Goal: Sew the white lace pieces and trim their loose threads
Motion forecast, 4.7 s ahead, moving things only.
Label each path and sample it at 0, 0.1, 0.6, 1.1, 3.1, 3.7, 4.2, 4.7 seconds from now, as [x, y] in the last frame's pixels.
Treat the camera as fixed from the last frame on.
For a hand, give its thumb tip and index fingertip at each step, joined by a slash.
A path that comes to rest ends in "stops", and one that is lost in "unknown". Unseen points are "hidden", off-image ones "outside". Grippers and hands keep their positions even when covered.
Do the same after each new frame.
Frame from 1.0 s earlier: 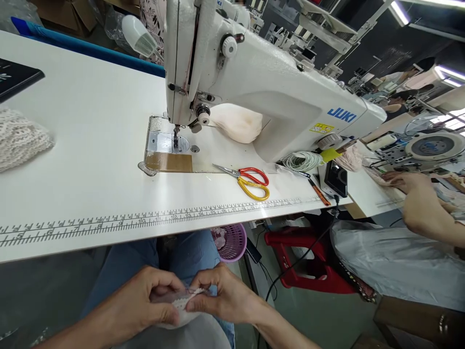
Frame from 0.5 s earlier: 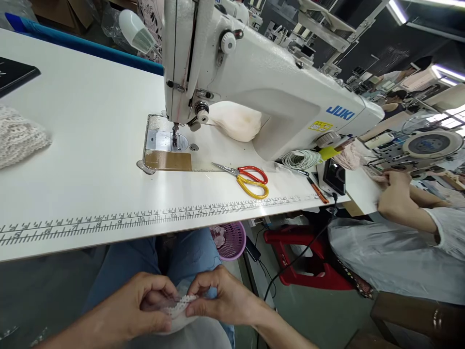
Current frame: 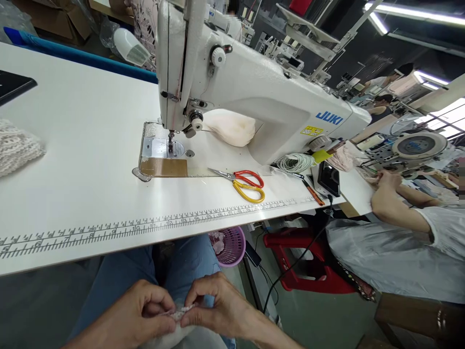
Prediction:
bunch of white lace pieces: [174, 326] [174, 324] [176, 328] [177, 325] [168, 328] [174, 327] [172, 332] [169, 335]
left hand: [178, 322]/[170, 329] [180, 321]/[170, 329] [183, 326]/[173, 334] [167, 332]/[164, 343] [150, 345]/[159, 341] [173, 329]/[157, 336] [170, 332]/[156, 341] [167, 333]/[152, 344]
right hand: [176, 330]/[183, 316] [177, 331]/[184, 315] [180, 338]/[190, 317] [191, 325]/[199, 308] [181, 319]/[188, 314] [182, 338]/[189, 308] [180, 331]/[190, 316] [179, 327]/[190, 320]

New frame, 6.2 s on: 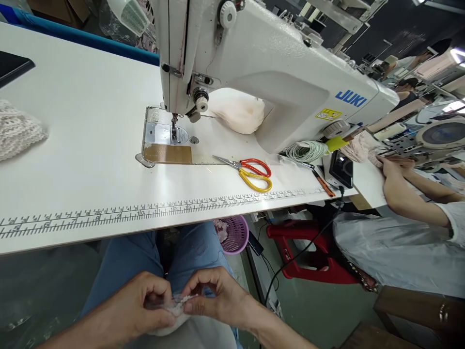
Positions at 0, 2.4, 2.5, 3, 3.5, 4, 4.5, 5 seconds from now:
bunch of white lace pieces: [173, 314] [197, 257] [204, 261] [221, 296] [209, 292] [203, 263] [209, 263] [213, 265]
right hand: [178, 315]/[179, 303] [213, 253]/[205, 251] [213, 256]/[206, 252] [228, 280]/[225, 269] [230, 273]/[221, 276] [221, 274]/[216, 270] [230, 245]/[223, 250] [236, 258]/[232, 264]

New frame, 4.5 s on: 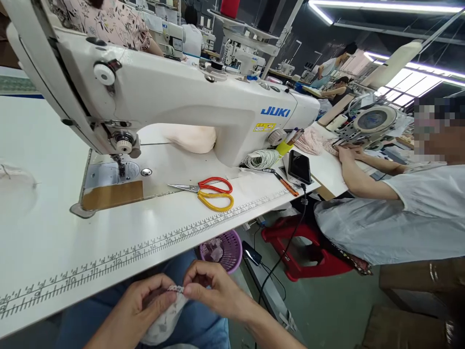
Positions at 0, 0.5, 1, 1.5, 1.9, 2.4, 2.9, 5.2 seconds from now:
bunch of white lace pieces: [164, 316] [170, 317] [173, 322] [176, 321] [179, 319] hidden hidden hidden
left hand: [181, 290]/[176, 306] [181, 306]/[184, 312] [188, 310]/[187, 319] [189, 307]/[177, 324] [203, 301]/[185, 319] unknown
right hand: [183, 288]/[185, 291] [190, 303]/[195, 307] [194, 302]/[197, 304] [213, 279]/[212, 288] [200, 307]/[197, 302] [198, 304]/[200, 302] [222, 301]/[217, 274] outside

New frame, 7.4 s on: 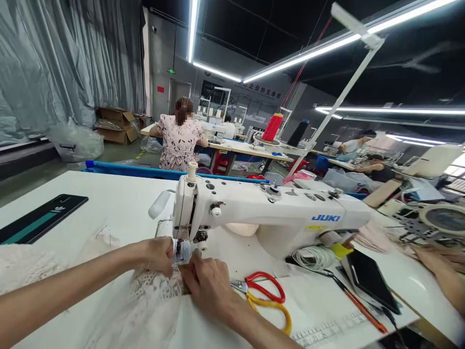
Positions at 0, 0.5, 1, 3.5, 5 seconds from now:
bunch of white lace pieces: [154, 296] [154, 290] [155, 283] [170, 262] hidden
single white lace piece: [96, 250] [96, 250] [96, 250] [96, 250] [98, 264]
left hand: [177, 271]/[165, 269] [169, 276]/[165, 269] [170, 236]/[168, 244] [169, 261]/[180, 253] [108, 218]/[100, 218]
right hand: [189, 270]/[189, 270] [183, 285]/[175, 284] [180, 281]/[174, 279] [180, 273]/[183, 263] unknown

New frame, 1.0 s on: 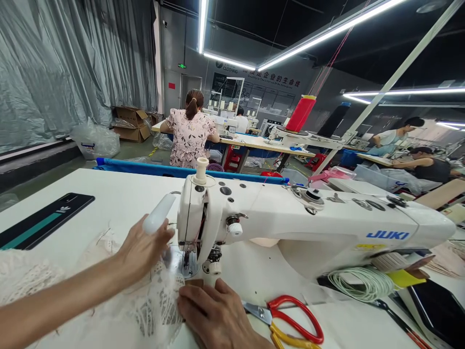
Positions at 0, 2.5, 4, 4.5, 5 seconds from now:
bunch of white lace pieces: [156, 308] [176, 279] hidden hidden hidden
single white lace piece: [98, 256] [98, 256] [100, 273] [87, 290] hidden
left hand: [176, 246]/[173, 255] [175, 276]/[187, 264] [109, 223]/[101, 222] [122, 249]/[121, 243] unknown
right hand: [186, 308]/[180, 303] [186, 299]/[190, 282] unknown

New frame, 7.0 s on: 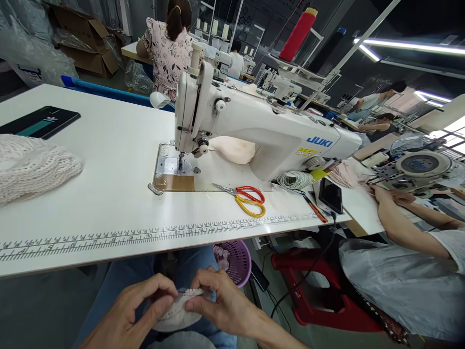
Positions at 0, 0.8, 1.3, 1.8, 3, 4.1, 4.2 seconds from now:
bunch of white lace pieces: [177, 309] [181, 313] [177, 320] [167, 333] [169, 330] [164, 333] [165, 332]
left hand: [174, 290]/[174, 306] [181, 291]/[175, 309] [172, 325]/[180, 305] [174, 313]/[162, 327] [166, 331]/[157, 343] [166, 331]/[153, 339] [169, 326]/[153, 338]
right hand: [182, 310]/[191, 304] [184, 311]/[183, 301] [181, 315]/[183, 315] [176, 317]/[175, 317] [176, 338]/[179, 324] [166, 340]/[174, 326] [166, 335]/[174, 325]

